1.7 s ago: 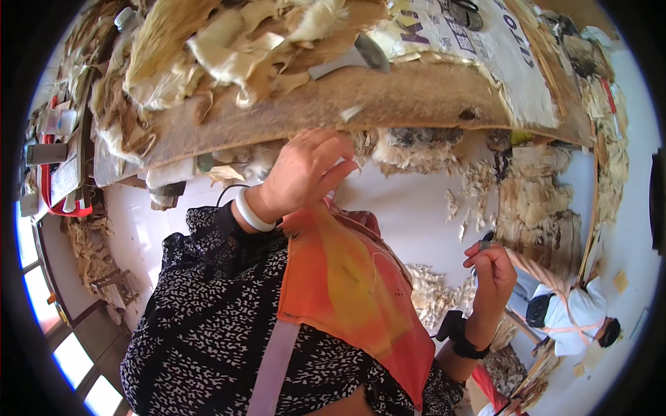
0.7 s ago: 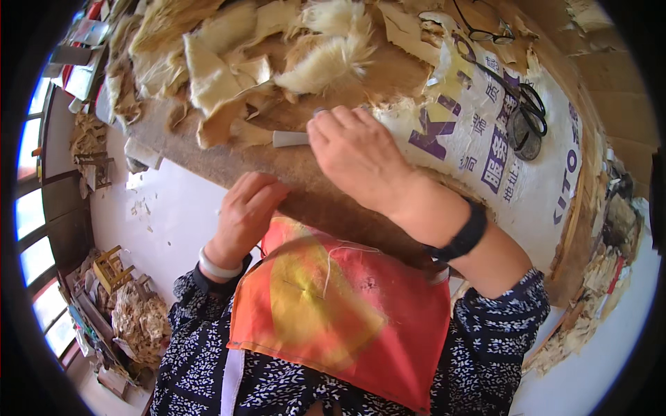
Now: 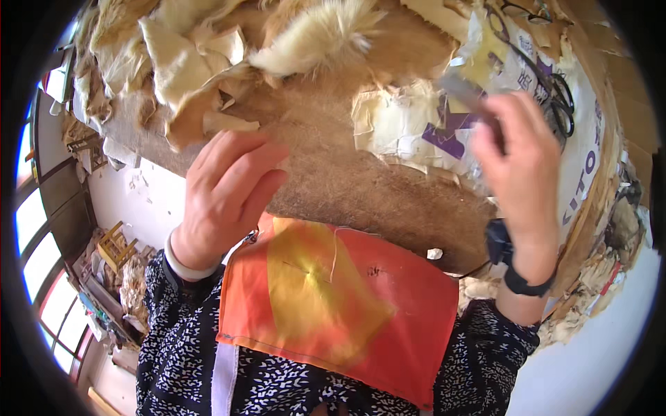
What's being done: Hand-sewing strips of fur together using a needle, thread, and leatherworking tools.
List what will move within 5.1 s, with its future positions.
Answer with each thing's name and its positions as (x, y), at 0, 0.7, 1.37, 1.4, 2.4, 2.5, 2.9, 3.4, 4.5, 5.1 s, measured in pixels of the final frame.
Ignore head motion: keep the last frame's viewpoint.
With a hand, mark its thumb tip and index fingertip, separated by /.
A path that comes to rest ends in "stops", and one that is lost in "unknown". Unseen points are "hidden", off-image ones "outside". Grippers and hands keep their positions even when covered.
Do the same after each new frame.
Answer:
steel half-moon leather knife: (473, 101) (509, 145) (509, 145) (509, 145) (509, 145) (509, 145) (509, 145) hidden (490, 108) (505, 155)
panel of sewn fur strips: (395, 125) (385, 118) (384, 111) (383, 111) (392, 121) (391, 121) (381, 124) (394, 114) stops
left hand: (274, 173)/(278, 148) (323, 194)/(352, 137) (345, 206)/(363, 166) (344, 205)/(362, 165) (314, 176)/(343, 149) (313, 177)/(340, 152) (305, 177)/(333, 148) (319, 184)/(360, 144) (348, 204)/(369, 141) (400, 216)/(447, 146)
right hand: (482, 127)/(488, 117) (412, 159)/(396, 128) (387, 149)/(403, 130) (390, 146)/(403, 129) (429, 144)/(431, 140) (424, 141)/(426, 139) (417, 150)/(386, 126) (465, 146)/(448, 123) (492, 126)/(501, 119) (576, 207)/(581, 202)

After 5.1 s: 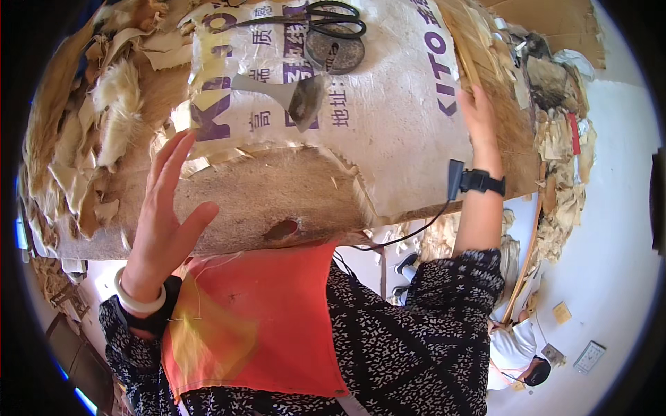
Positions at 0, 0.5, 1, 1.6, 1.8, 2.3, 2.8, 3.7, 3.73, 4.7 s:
steel half-moon leather knife: (291, 97) (291, 97) (291, 97) (291, 97) (285, 114) (266, 80) (309, 80) (305, 78) (301, 85) (166, 133)
long flat wooden stick: (465, 57) (479, 87) (302, 61) (223, 96) (207, 95) (207, 95) (207, 95) (252, 62) (255, 70) (220, 96)
panel of sewn fur strips: (177, 135) (177, 135) (177, 135) (177, 135) (177, 135) (177, 135) (182, 123) (190, 122) (189, 124) (172, 158)
left hand: (199, 206)/(188, 135) (238, 177)/(230, 126) (258, 159)/(260, 130) (223, 192)/(218, 159) (218, 203)/(214, 164) (205, 209)/(195, 170) (225, 184)/(213, 125) (247, 149)/(237, 98) (246, 150)/(237, 98) (168, 181)/(153, 163)
right hand: (456, 91)/(464, 85) (484, 127)/(492, 129) (415, 125)/(418, 95) (339, 110)/(323, 90) (293, 117)/(281, 102) (282, 90)/(286, 79) (296, 68)/(299, 68) (313, 89)/(326, 78) (310, 93)/(322, 82) (165, 139)/(163, 134)

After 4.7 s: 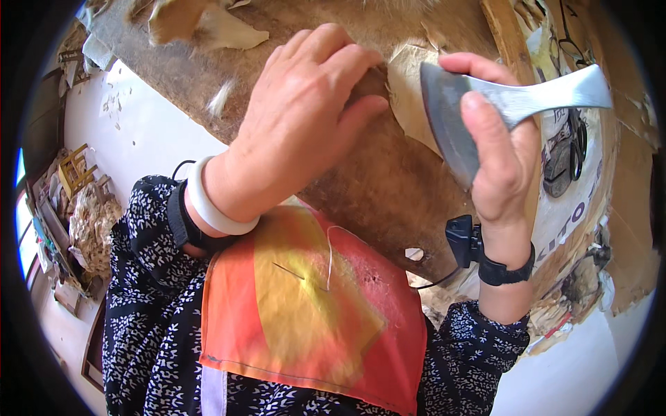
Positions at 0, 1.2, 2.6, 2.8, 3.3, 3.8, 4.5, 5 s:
steel half-moon leather knife: (494, 106) (472, 87) (442, 73) (447, 96) (457, 136) (449, 131) (528, 182) (518, 225)
panel of sewn fur strips: (414, 92) (406, 93) (465, 82) (468, 98) (449, 81) (444, 109) stops
small pointed tan hide scrap: (231, 31) (231, 31) (231, 31) (231, 31) (231, 31) (231, 31) (231, 31) (249, 53)
left hand: (369, 100)/(377, 58) (369, 64)/(363, 58) (368, 57)/(356, 58) (371, 62)/(355, 61) (384, 89)/(373, 90) (410, 253)/(414, 258) (213, 104)/(209, 100) (226, 56)/(226, 46)
right hand: (473, 96)/(452, 67) (420, 82)/(407, 58) (398, 70)/(388, 56) (407, 97)/(393, 78) (418, 132)/(403, 110) (413, 120)/(404, 100) (519, 195)/(535, 176) (485, 199)/(501, 170)

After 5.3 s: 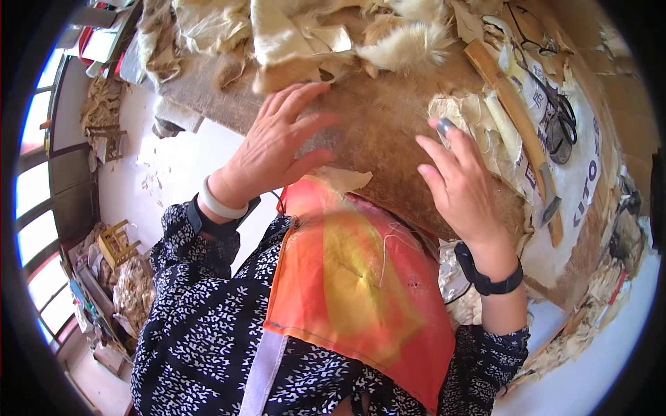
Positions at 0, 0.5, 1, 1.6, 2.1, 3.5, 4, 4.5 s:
fluffy cream fur piece: (404, 47) (383, 39) outside (263, 11) stops
small squarish pale fur patch: hidden hidden hidden (333, 8) (333, 8) (390, 191) (393, 167) (411, 153)
left hand: (323, 154)/(333, 115) (279, 100)/(284, 44) outside (326, 108)/(355, 49) (311, 110)/(338, 49) (376, 160)/(379, 146) (388, 126)/(396, 114) (386, 115)/(425, 104)
right hand: (425, 167)/(425, 140) (371, 123)/(385, 71) (517, 75)/(521, 76) (509, 73)/(515, 78) (437, 40)/(435, 28) (404, 188)/(411, 185) (422, 180)/(430, 182) (444, 165)/(444, 156)

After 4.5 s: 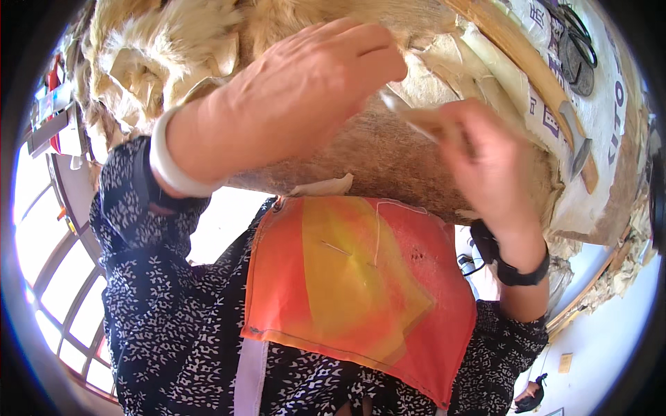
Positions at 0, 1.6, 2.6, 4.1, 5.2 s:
steel half-moon leather knife: (578, 144) hidden (573, 116) (399, 86) (373, 114)
panel of sewn fur strips: (458, 75) (528, 67) (423, 29) stops
small squarish pale fur patch: (411, 114) hidden (400, 13) (360, 74) (349, 76)
left hand: (351, 101)/(396, 72) (482, 23)/(487, 9) (401, 66)/(410, 55) (342, 147)/(349, 122) (347, 160)/(348, 141)
right hand: (447, 138)/(444, 126) (567, 72)/(557, 48) (580, 122)/(584, 106) (366, 95)/(378, 70) (346, 128)/(357, 101)

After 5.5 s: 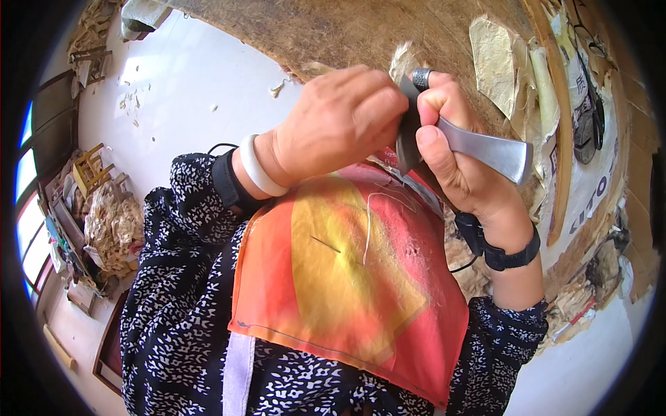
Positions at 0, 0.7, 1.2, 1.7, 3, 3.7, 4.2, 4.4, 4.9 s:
steel half-moon leather knife: (447, 133) (449, 112) (465, 72) (606, 132) (569, 185) (569, 185) (569, 185) (569, 185) hidden
small squarish pale fur patch: (404, 62) (410, 64) (391, 87) (434, 102) (483, 107) (491, 103) (502, 108) stops
left hand: (387, 114)/(397, 108) (385, 113)/(397, 112) (353, 74)/(361, 80) (399, 117)/(430, 76) (483, 72)/(521, 93) (473, 81)/(505, 79) (475, 62)/(500, 57) (428, 52)/(461, 48) (440, 241)/(456, 233)
right hand: (414, 132)/(427, 119) (408, 118)/(427, 95) (434, 57)/(441, 59) (587, 130)/(576, 130) (480, 148)/(494, 145) (479, 139)/(497, 146) (532, 236)/(531, 240) (513, 287)/(508, 289) (492, 301)/(491, 297)

